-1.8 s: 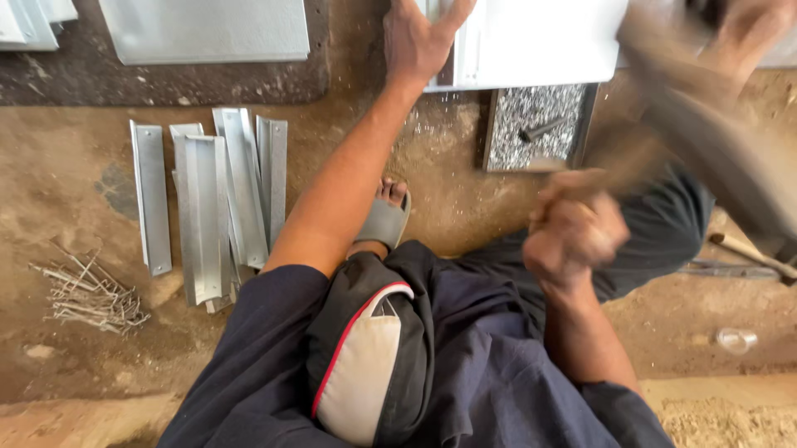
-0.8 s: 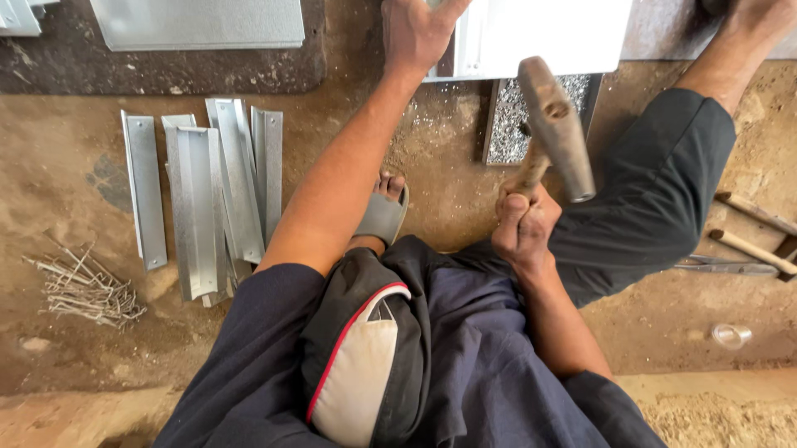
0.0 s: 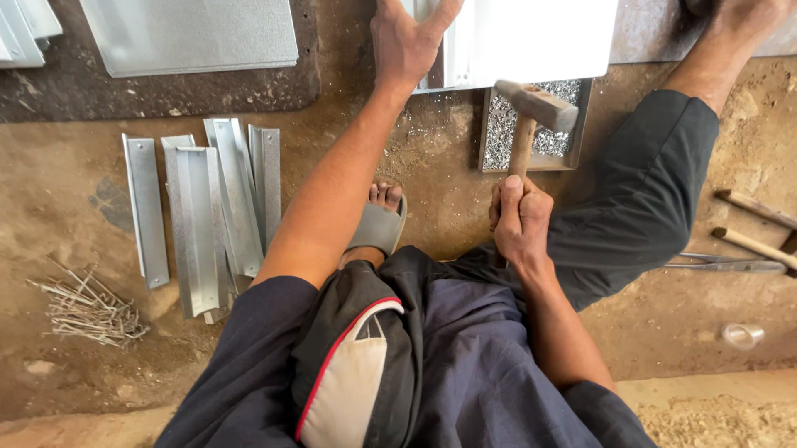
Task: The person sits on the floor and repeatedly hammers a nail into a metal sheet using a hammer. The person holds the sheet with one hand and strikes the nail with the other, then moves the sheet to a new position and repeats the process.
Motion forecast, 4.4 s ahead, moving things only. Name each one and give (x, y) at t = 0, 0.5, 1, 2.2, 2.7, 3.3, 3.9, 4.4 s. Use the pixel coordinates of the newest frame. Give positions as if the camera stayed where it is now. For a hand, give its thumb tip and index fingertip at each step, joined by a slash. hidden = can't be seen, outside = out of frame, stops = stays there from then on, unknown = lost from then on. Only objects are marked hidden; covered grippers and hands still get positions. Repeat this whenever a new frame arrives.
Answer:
wooden-handled hammer: (522, 147) (503, 124) (471, 183) (484, 189) stops
metal sheet with attached channel strip: (513, 35) (515, 22) outside (526, 39) (533, 38) (520, 42) (529, 40) outside
left hand: outside outside outside (445, 17)/(432, 14) (449, 18)/(430, 18) (463, 4)/outside (454, 19)/(438, 22) (450, 18)/(421, 14)
right hand: (512, 173)/(500, 206) (499, 147)/(497, 184) (456, 202)/(473, 224) (505, 143)/(502, 139) (462, 118)/(460, 116) (460, 83)/(456, 80) (508, 76)/(499, 89) (477, 121)/(484, 124)

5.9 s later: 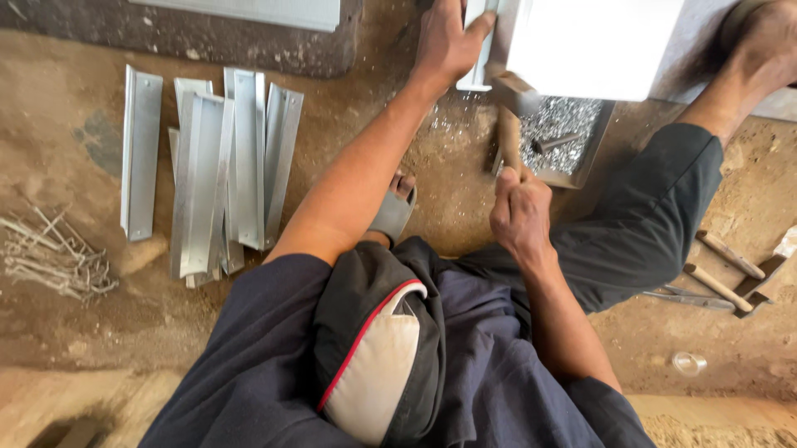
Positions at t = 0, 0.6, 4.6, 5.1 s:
wooden-handled hammer: (509, 143) (506, 147) (468, 191) (468, 191)
metal sheet with attached channel strip: (570, 40) (577, 48) (588, 52) outside
left hand: (493, 13)/outside (493, 32)/(465, 25) (555, 6)/outside (580, 44)/(603, 21)
right hand: (504, 168)/(506, 193) (507, 178)/(510, 211) (531, 170)/(541, 182) (567, 140)/(566, 134)

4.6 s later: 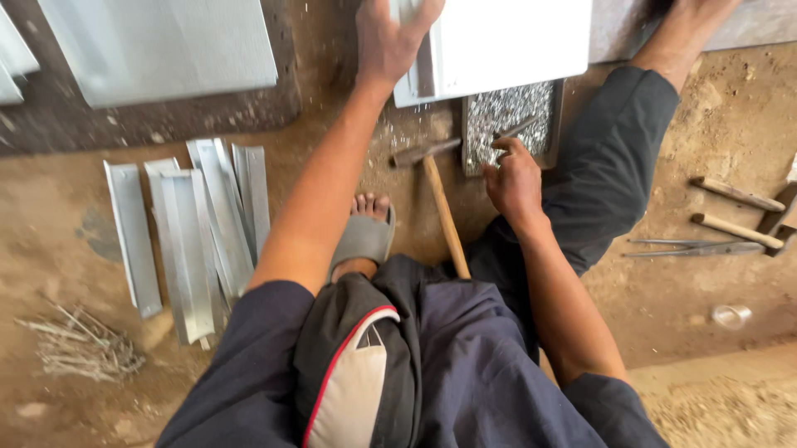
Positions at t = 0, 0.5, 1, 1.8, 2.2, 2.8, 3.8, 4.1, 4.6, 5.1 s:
wooden-handled hammer: (442, 205) (442, 205) (442, 205) (442, 205) (485, 217) (489, 52) (503, 40) (512, 41) (520, 58) (557, 3)
metal sheet with attached channel strip: (492, 37) outside outside outside outside outside outside outside outside outside
left hand: (441, 3)/outside (483, 32)/(494, 4) (460, 72)/(472, 70) (521, 12)/outside (473, 68)/(479, 74) (470, 80)/(479, 79) outside outside outside outside
right hand: (482, 167)/(496, 176) (509, 128)/(508, 122) (488, 125)/(488, 122) (505, 45)/(526, 29) (508, 233)/(509, 222) (526, 74)/(527, 108) (520, 71)/(519, 110) (521, 73)/(519, 104) (525, 71)/(521, 95) (574, 61)/(543, 91)

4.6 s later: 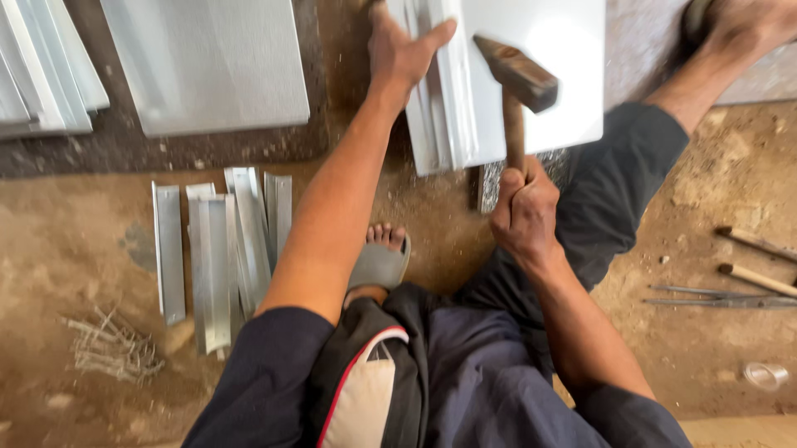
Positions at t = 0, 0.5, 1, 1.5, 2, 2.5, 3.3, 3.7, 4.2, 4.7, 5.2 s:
wooden-handled hammer: (514, 131) (542, 93) (729, 180) (511, 241) (454, 249) (454, 249) (454, 249) (454, 249) (454, 249) (454, 249) (504, 208)
metal sheet with attached channel strip: (503, 70) (498, 57) (498, 69) (488, 72) (496, 62) (440, 41) (442, 72) (453, 87) (468, 99) (457, 97) (458, 102)
left hand: (453, 23)/(394, 1) (452, 27)/(397, 5) (453, 30)/(397, 9) (444, 39)/(393, 21) (435, 129)/(459, 85) (483, 128)/(470, 88) (411, 139)/(430, 143) (425, 141)/(437, 143) (418, 134)/(442, 139) (414, 132)/(440, 138) (422, 136)/(439, 144)
right hand: (507, 154)/(507, 171) (545, 155)/(520, 176) (610, 235)/(593, 203) (491, 274)/(498, 294) (504, 206)/(511, 217) (494, 191)/(497, 198) (497, 198)/(498, 198) (460, 177)/(460, 174) (462, 148)/(456, 148) (435, 244)/(461, 234) (509, 236)/(504, 257)

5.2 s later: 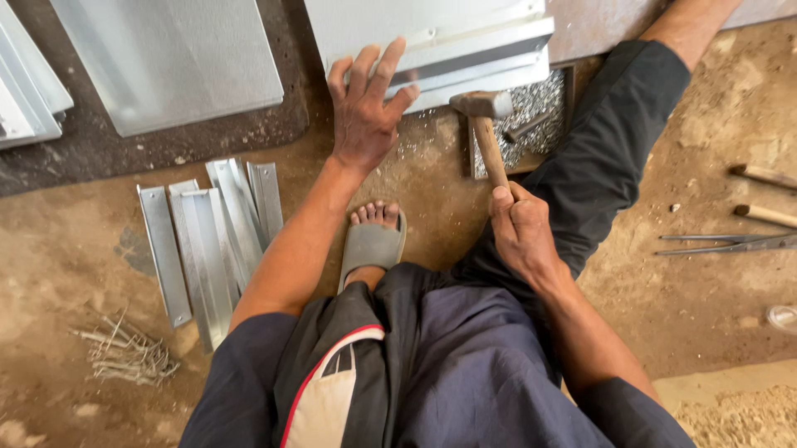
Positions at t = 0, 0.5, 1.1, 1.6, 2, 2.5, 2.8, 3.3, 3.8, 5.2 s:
wooden-handled hammer: (492, 156) (482, 147) (488, 148) (507, 144) (478, 168) (462, 204) stops
metal sheet with attached channel strip: (430, 44) (429, 53) (428, 50) (420, 45) (406, 35) (413, 11) (364, 1) outside (355, 41) (363, 55)
left hand: (396, 87)/(415, 94) (396, 100)/(409, 98) (403, 97)/(411, 98) (401, 106)/(405, 109) (385, 110)/(395, 106) (395, 107)/(401, 63) (410, 92)/(422, 40) (463, 124)/(443, 76) (433, 103)/(438, 71) (430, 97)/(444, 67)
right hand: (499, 185)/(497, 210) (485, 174)/(484, 187) (507, 170)/(484, 208) (508, 185)/(501, 198) (477, 184)/(482, 213) (481, 183)/(496, 192) (493, 165)/(488, 164) (500, 140)/(502, 142) (474, 128)/(470, 121) (486, 96)/(480, 85)

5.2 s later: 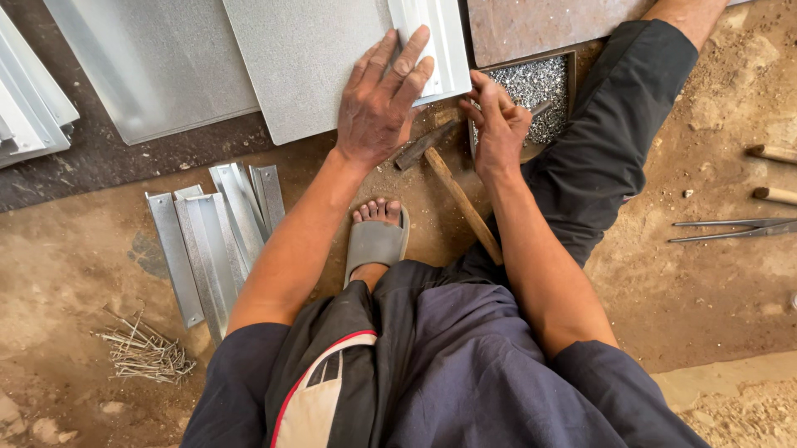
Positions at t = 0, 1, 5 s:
metal sheet with attached channel strip: (346, 52) outside (350, 46)
left hand: (418, 92)/(429, 60) outside outside
right hand: (477, 87)/(470, 76) (446, 90)/(461, 86) (479, 159)/(489, 156)

